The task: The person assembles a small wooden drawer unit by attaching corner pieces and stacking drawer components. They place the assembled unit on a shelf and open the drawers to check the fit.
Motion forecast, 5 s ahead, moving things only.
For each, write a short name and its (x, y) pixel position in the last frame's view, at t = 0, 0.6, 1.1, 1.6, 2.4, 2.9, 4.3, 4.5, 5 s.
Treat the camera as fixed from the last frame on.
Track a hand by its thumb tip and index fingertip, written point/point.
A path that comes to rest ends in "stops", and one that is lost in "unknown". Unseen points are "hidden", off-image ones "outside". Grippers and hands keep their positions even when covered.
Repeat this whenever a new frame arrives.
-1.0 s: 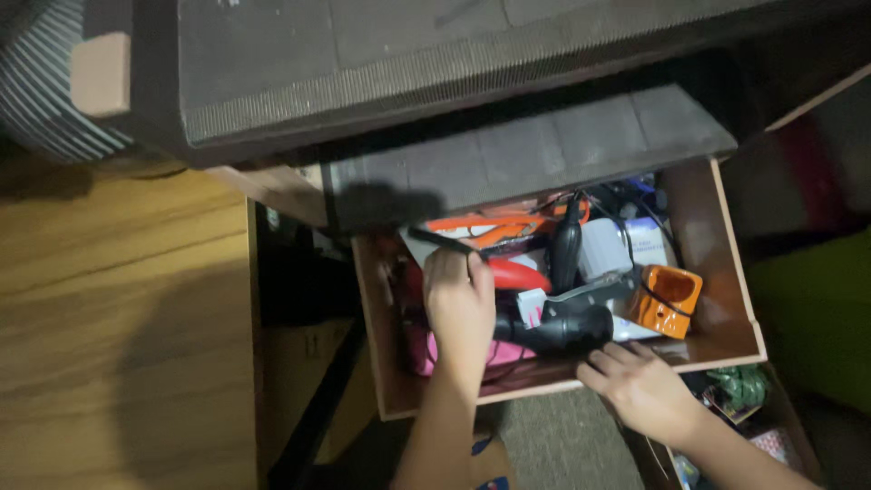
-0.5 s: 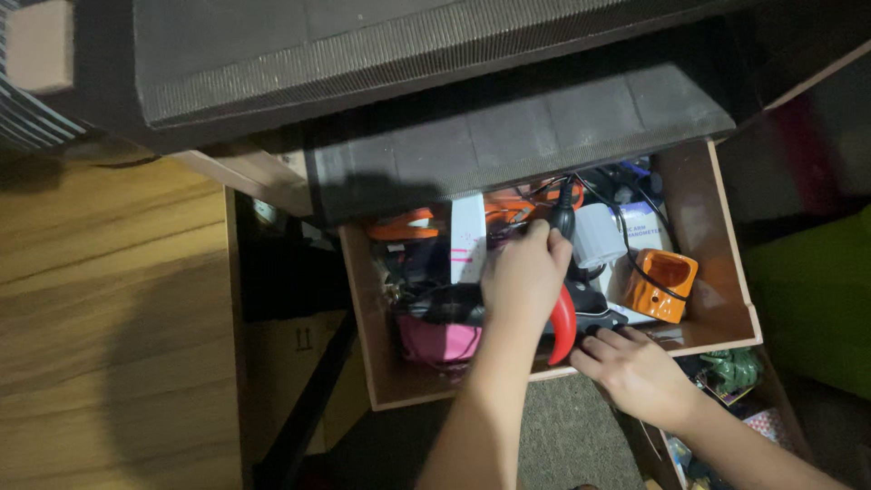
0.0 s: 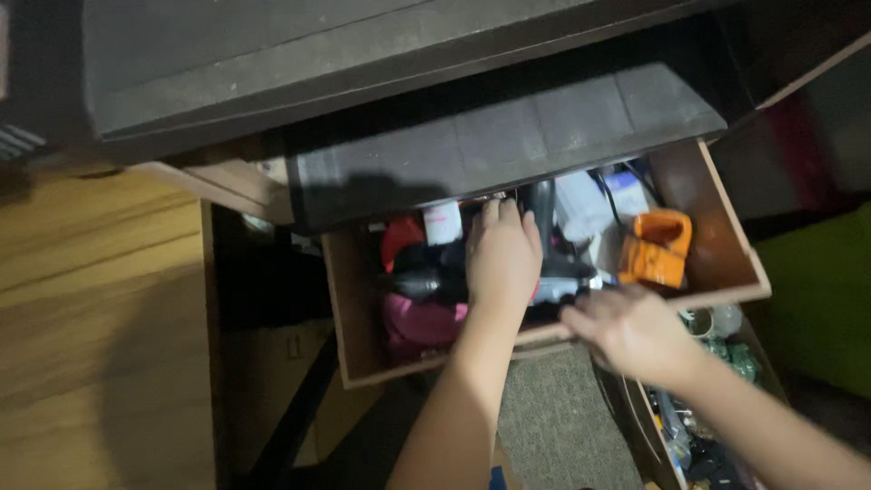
brown drawer with orange holder and pink item: (542, 265) (518, 231) (508, 231) (510, 225) (399, 118) stops
brown drawer with tape roll and patterned box: (701, 408) (701, 408) (701, 408) (701, 408) (701, 408) (763, 366) outside outside (593, 283)
curved red-handled tool: (532, 287) (477, 212) hidden hidden hidden hidden hidden hidden hidden
left hand: (528, 212)/(506, 189) (509, 268)/(477, 208) (494, 300)/(497, 257) (463, 244)/(476, 213) (636, 316)/(647, 267) (650, 264)/(637, 256) (506, 397)/(474, 395) (360, 439)/(331, 434) (60, 303)/(47, 310)
right hand: (580, 332)/(570, 314) (537, 259)/(520, 219) (518, 298)/(512, 251) (524, 258)/(508, 212) (767, 371)/(785, 338) (802, 462)/(801, 476) outside outside outside

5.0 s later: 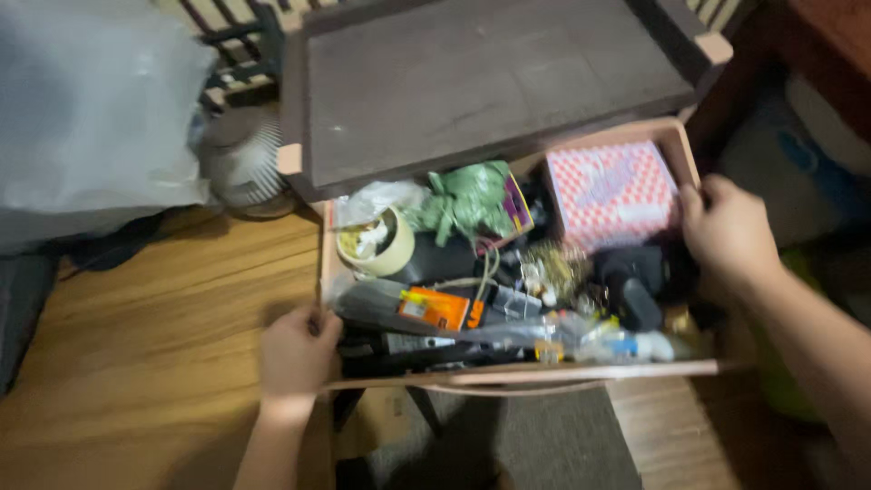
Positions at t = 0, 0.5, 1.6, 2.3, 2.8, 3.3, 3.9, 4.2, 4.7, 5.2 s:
brown drawer with tape roll and patterned box: (510, 265) (496, 237) (490, 183) (445, 162) (471, 186) (467, 132) hidden hidden hidden hidden
left hand: (335, 317)/(324, 324) (320, 283)/(311, 309) (449, 228)/(419, 199) (457, 187)/(431, 158) (455, 220)/(433, 191) (438, 183)/(411, 147) outside outside outside outside
right hand: (684, 193)/(694, 201) (629, 137)/(650, 144) (516, 225)/(519, 207) (499, 162)/(508, 140) (496, 230)/(512, 178) (486, 208)/(497, 151) outside outside outside outside

